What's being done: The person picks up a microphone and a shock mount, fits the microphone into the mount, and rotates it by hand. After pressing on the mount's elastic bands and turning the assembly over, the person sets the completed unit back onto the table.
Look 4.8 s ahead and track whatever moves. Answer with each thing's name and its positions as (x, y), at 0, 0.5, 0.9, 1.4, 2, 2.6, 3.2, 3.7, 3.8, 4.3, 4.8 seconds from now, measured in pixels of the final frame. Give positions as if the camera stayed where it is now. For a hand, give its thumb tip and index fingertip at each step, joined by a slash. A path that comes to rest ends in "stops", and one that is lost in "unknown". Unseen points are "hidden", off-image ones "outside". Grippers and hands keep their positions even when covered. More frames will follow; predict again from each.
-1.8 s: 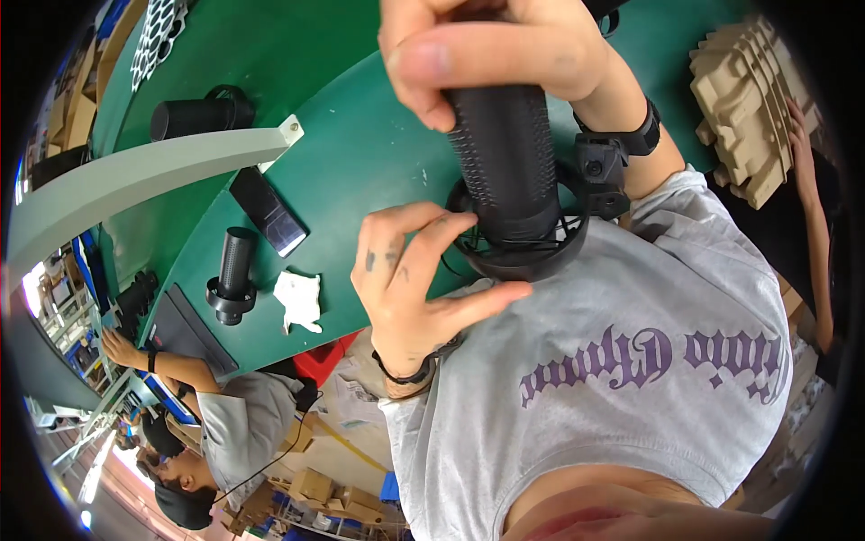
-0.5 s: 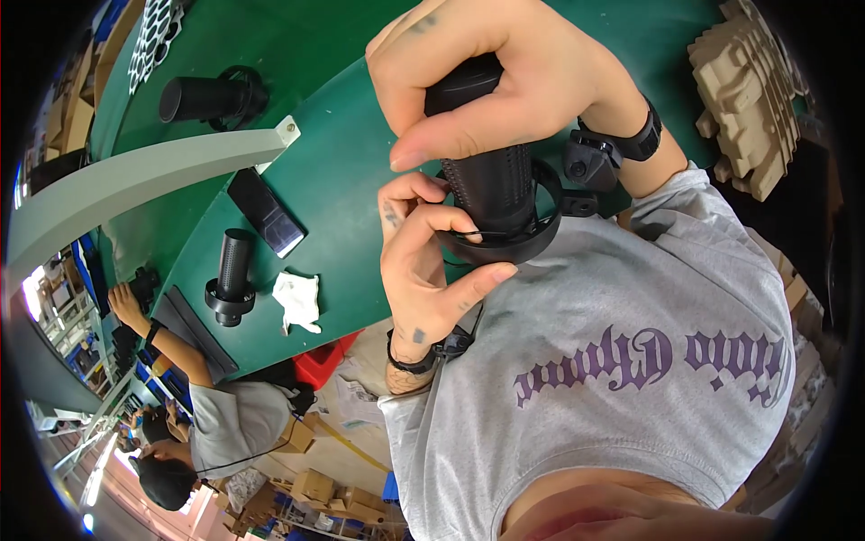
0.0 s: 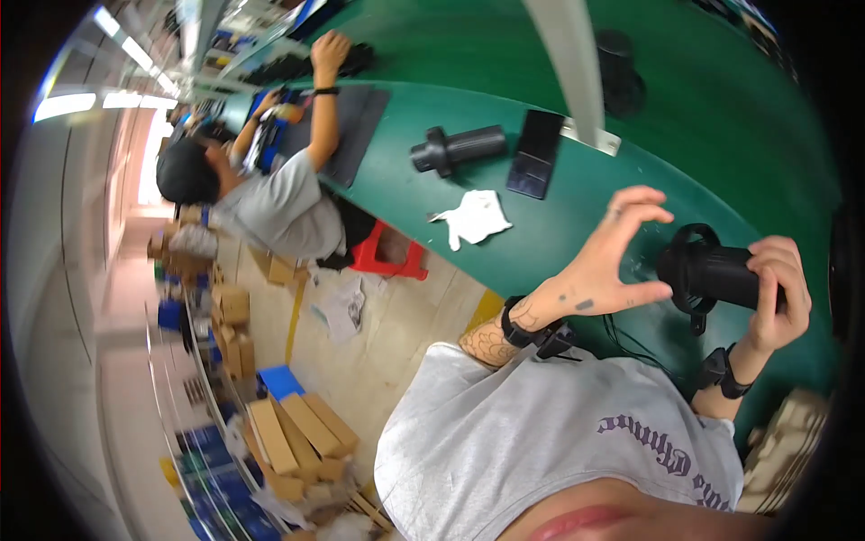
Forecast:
black microphone with ring shock mount: (723, 276) (671, 182) (662, 155) (668, 167) (660, 151) (656, 149) (653, 140) (659, 151) (657, 150) (658, 155) (655, 158)
left hand: (660, 307)/(668, 228) (673, 236)/(659, 186) (667, 191)/(645, 153) (653, 192)/(641, 145) (664, 183)/(651, 142) (659, 189)/(638, 144) (658, 191)/(642, 143) (655, 210)/(653, 169) (654, 211)/(652, 171) (635, 211)/(647, 167) (637, 204)/(641, 157)
right hand: (754, 266)/(756, 264) (733, 167)/(750, 139) (673, 188)/(674, 181) (664, 190)/(667, 178) (669, 184)/(676, 176) (665, 193)/(663, 185) (674, 186)/(668, 178) (687, 193)/(677, 155) (690, 195)/(677, 156) (686, 204)/(679, 185) (679, 200)/(668, 201)

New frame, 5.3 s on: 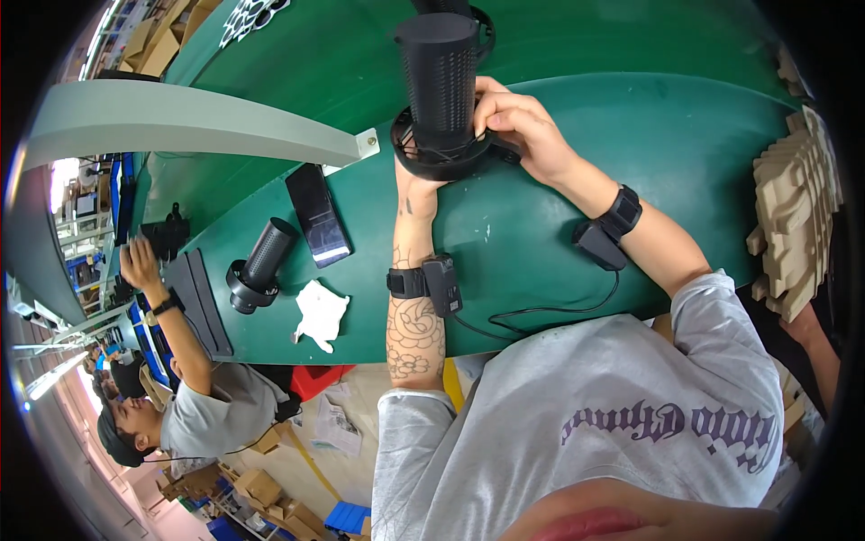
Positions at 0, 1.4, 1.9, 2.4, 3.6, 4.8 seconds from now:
black microphone with ring shock mount: (441, 97) (616, 146) (607, 137) (619, 143) (646, 150) (663, 165)
left hand: (457, 153)/(443, 115) (550, 205)/(611, 178) (555, 183)/(595, 148) (568, 213)/(621, 206) (584, 212)/(619, 197) (630, 209)/(616, 137)
right hand: (494, 119)/(479, 129) outside outside outside outside outside

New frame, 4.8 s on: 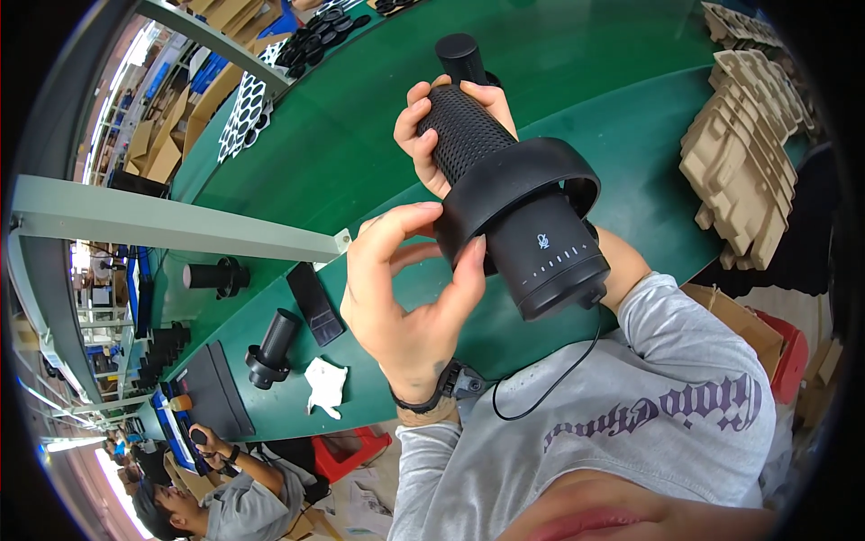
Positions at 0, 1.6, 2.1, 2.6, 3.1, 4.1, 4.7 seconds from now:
black microphone with ring shock mount: (507, 196) (412, 120) (409, 130) (376, 126) (377, 133) (465, 134) (455, 151)
left hand: (478, 238)/(422, 201) (464, 182)/(316, 151) (434, 182)/(315, 162) (411, 174)/(294, 168) (419, 181)/(280, 187) (497, 254)/(341, 146) (475, 269)/(453, 249)
right hand: (464, 81)/(449, 80) (499, 121)/(500, 102) (444, 172)/(433, 149) (415, 192)/(412, 181) (421, 186)/(421, 201) (462, 181)/(415, 49) (456, 213)/(411, 96)

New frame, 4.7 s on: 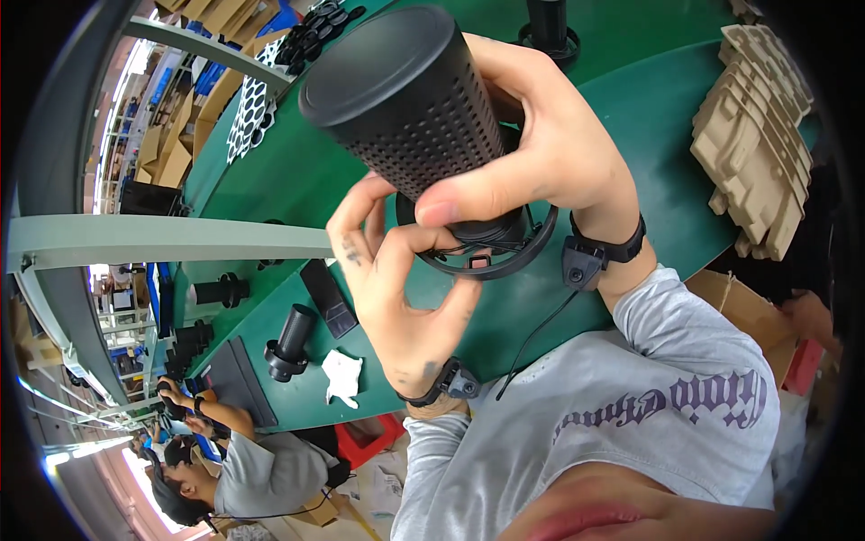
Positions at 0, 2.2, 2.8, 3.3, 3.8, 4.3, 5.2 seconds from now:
black microphone with ring shock mount: (439, 151) (277, 206) (348, 145) (414, 133) (639, 52) (612, 70) (617, 79)
left hand: (472, 266)/(447, 248) (383, 208)/(234, 247) (406, 196)/(264, 212) (488, 203)/(321, 185) (636, 105)/(590, 38) (616, 97)/(587, 79) (629, 115)/(585, 82)
right hand: (437, 219)/(386, 101) (381, 246)/(395, 233) (414, 220)/(423, 219) (485, 197)/(489, 180) (712, 22)/(708, 3) (675, 6)/(681, 5) outside

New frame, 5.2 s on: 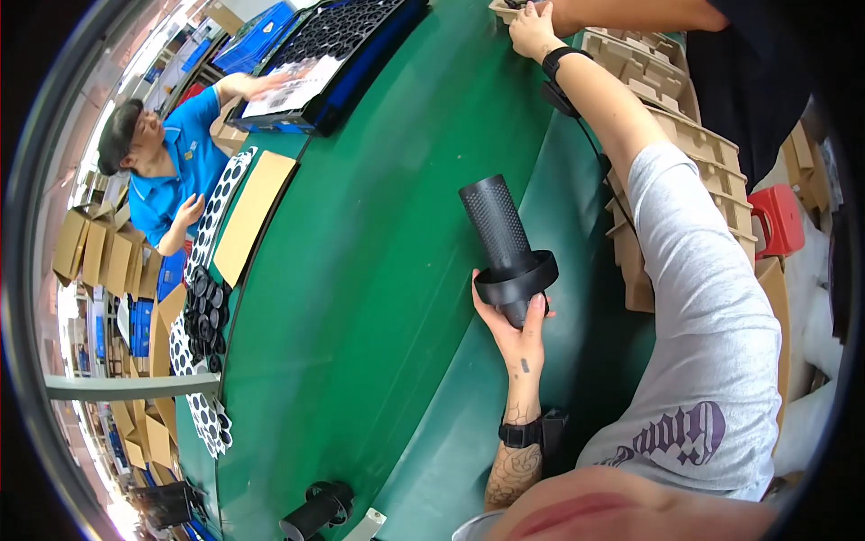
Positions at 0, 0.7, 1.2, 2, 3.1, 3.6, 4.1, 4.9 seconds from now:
black microphone with ring shock mount: (506, 250) (501, 251) (503, 246) (491, 241) (452, 321) (529, 437) (572, 511) (529, 377)
left hand: (538, 292)/(475, 273) (536, 294)/(475, 273) (535, 288)/(476, 269) (535, 287)/(453, 266) (557, 408)/(371, 358) (593, 429)/(389, 368) (603, 453)/(362, 419) (531, 492)/(435, 398)
right hand: (514, 37)/(510, 21) (529, 40)/(532, 15) (525, 25)/outside (523, 104)/(495, 81) unknown

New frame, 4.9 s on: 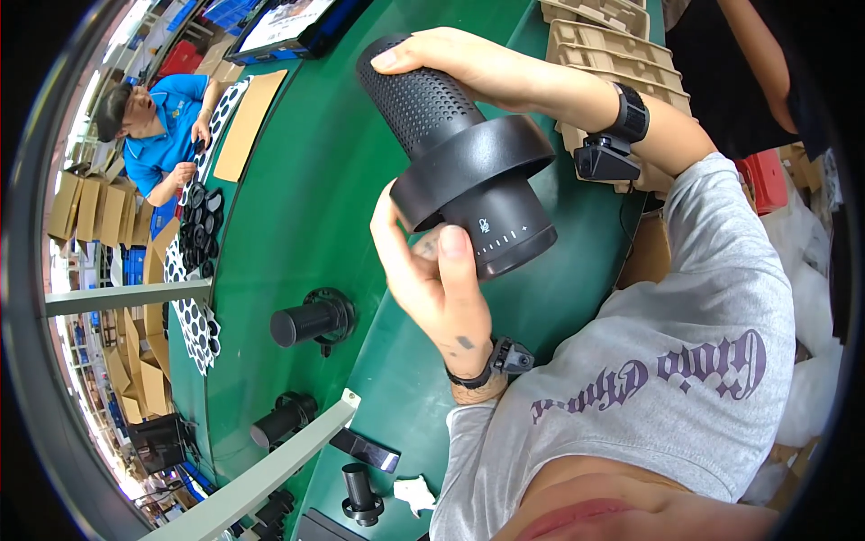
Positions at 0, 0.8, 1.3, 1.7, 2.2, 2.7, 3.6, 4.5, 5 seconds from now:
black microphone with ring shock mount: (457, 156) (481, 185) (478, 161) (479, 165) (482, 166) (473, 170) (501, 92) (516, 93) (516, 93)
left hand: (461, 229)/(387, 184) (473, 196)/(451, 163) (566, 248)/(476, 203) (553, 254)/(540, 224) (538, 262)/(577, 229) (535, 268)/(570, 230) (455, 171)/(452, 158) (470, 175)/(471, 164) (458, 299)/(460, 290)
right hand: (372, 68)/(377, 91) (417, 120)/(428, 142) (436, 60)/(416, 105) (440, 52)/(379, 96) (445, 59)/(382, 101) (448, 62)/(388, 100) (482, 83)/(478, 42) (508, 102)/(477, 24) (303, 231)/(287, 218)

